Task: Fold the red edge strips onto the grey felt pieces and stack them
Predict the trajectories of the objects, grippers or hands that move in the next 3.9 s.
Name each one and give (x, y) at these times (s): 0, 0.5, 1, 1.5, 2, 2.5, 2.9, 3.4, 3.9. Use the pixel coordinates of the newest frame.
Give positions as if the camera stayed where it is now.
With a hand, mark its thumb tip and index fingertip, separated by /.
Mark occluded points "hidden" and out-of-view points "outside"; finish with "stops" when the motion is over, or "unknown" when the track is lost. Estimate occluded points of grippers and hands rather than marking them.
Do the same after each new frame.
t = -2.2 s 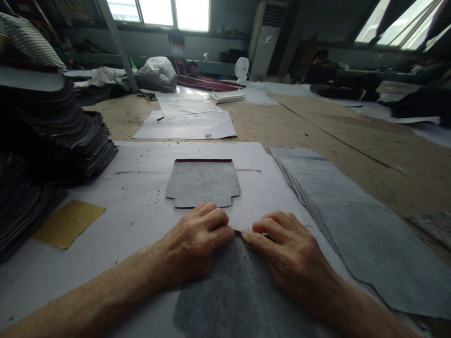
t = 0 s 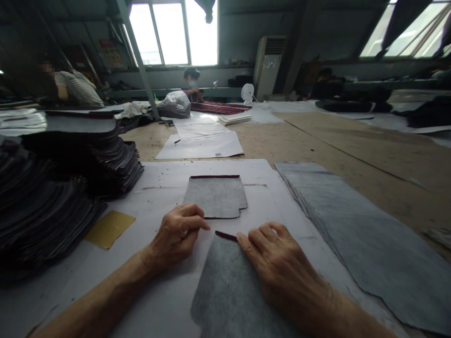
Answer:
grey felt piece with red edge: (231, 291) (267, 303) (289, 317) (295, 319) (294, 322) (281, 309) (278, 306) (275, 309) (263, 311)
left hand: (203, 227)/(217, 230) (247, 244)/(264, 232) (290, 254)/(306, 260) (296, 273)/(309, 265) (295, 271)/(304, 273) (267, 256)/(287, 256) (266, 259)/(291, 257) (258, 253)/(287, 250) (252, 247)/(254, 247)
right hand: (255, 252)/(236, 239) (314, 264)/(309, 245) (351, 301)/(314, 278) (351, 298)/(312, 276) (353, 301)/(312, 266) (339, 296)/(303, 271) (343, 285)/(311, 263) (316, 276)/(287, 261) (294, 260)/(288, 251)

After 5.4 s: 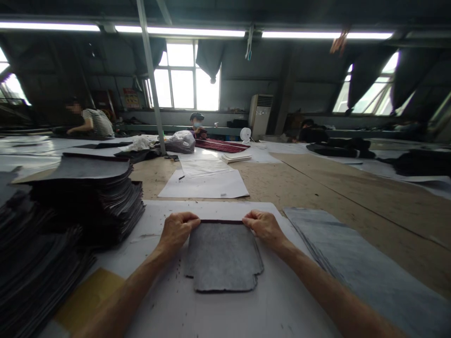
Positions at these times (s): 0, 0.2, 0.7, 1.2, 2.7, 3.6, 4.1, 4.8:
grey felt piece with red edge: hidden hidden hidden (398, 309) hidden outside outside outside
left hand: (200, 216)/(197, 221) (199, 220)/(199, 222) (215, 231)/(216, 215) (226, 259)/(234, 241) outside outside outside/(260, 334) outside
right hand: (241, 217)/(244, 221) (242, 218)/(246, 222) (242, 220)/(245, 218) (293, 270)/(290, 267) unknown

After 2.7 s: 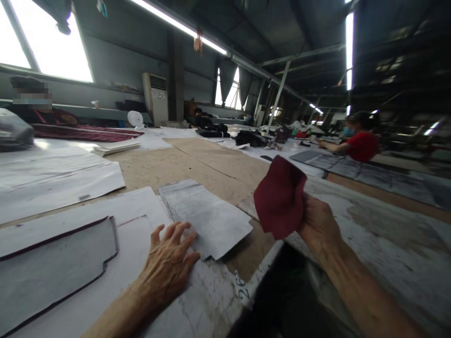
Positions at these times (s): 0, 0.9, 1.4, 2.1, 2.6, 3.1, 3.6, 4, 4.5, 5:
grey felt piece with red edge: hidden outside outside outside outside outside outside outside outside (137, 328)
left hand: (193, 249)/(198, 236) outside (64, 326)/(83, 309) outside/(85, 323) outside/(61, 322) outside outside outside outside/(80, 312) (132, 284)/(151, 274)

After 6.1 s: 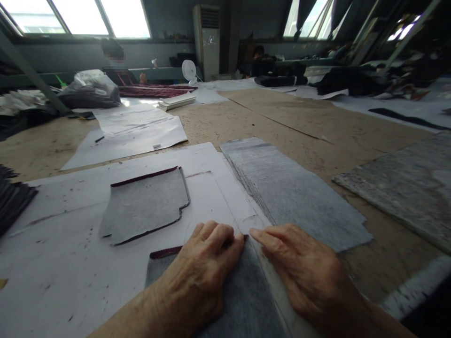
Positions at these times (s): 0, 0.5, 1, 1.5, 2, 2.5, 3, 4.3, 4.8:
grey felt piece with red edge: (236, 300) (228, 310) (206, 325) outside outside outside outside (104, 298) (96, 267)
left hand: (224, 262)/(251, 245) (193, 262)/(228, 241) (180, 267)/(206, 246) (176, 267)/(186, 244) (171, 258)/(171, 264) (149, 251)/(157, 261) (154, 257)/(159, 271) (109, 219)/(112, 225) (97, 207)/(102, 216)
right hand: (272, 250)/(250, 236) (264, 259)/(240, 243) (263, 253)/(235, 247) (217, 234)/(218, 239) (198, 238)/(205, 248) (193, 231)/(206, 245) (176, 242)/(190, 258) (190, 202)/(200, 205) (181, 172)/(184, 188)

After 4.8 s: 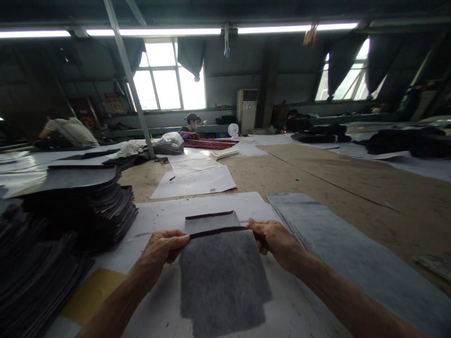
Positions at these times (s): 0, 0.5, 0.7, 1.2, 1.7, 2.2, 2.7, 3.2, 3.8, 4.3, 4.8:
grey felt piece with red edge: (224, 280) (218, 279) (217, 275) (215, 245) (214, 242) (217, 241) (218, 243) (211, 240) stops
grey felt piece with red edge: hidden hidden hidden hidden hidden hidden (376, 270) (374, 275) (379, 278) (409, 321) outside
left hand: (191, 236)/(187, 244) (190, 236)/(187, 241) (188, 232)/(186, 237) (190, 214)/(187, 218) (187, 215)/(189, 213) (222, 230)/(222, 214) (212, 237)/(221, 229) (220, 227)/(224, 208) (348, 293)/(350, 276) (346, 294)/(342, 284) (304, 255)/(310, 266)
right hand: (247, 221)/(248, 234) (241, 229)/(245, 233) (237, 223)/(243, 231) (234, 208)/(237, 213) (232, 210)/(236, 214) (236, 205)/(239, 206) (241, 234)/(241, 216) (363, 291)/(367, 286) (354, 270)/(361, 280) unknown

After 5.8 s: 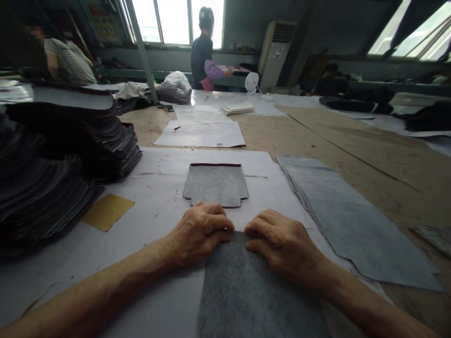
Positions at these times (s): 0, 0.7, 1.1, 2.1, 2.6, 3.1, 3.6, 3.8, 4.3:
grey felt piece with red edge: (254, 291) (246, 285) (243, 289) (232, 281) (231, 278) (229, 280) (241, 290) (262, 291) (277, 294)
left hand: (229, 234)/(234, 232) (221, 242)/(233, 251) (226, 243)/(231, 252) (201, 235)/(216, 233) (194, 265)/(214, 255) (195, 265)/(213, 258) (201, 262)/(217, 259) (203, 261)/(221, 260) (261, 243)/(272, 234)
right hand: (251, 241)/(249, 238) (259, 244)/(248, 248) (256, 248)/(240, 243) (252, 255)/(224, 239) (255, 257)/(219, 238) (258, 256)/(217, 238) (256, 246)/(236, 234) (279, 242)/(268, 227) (288, 243)/(281, 235)

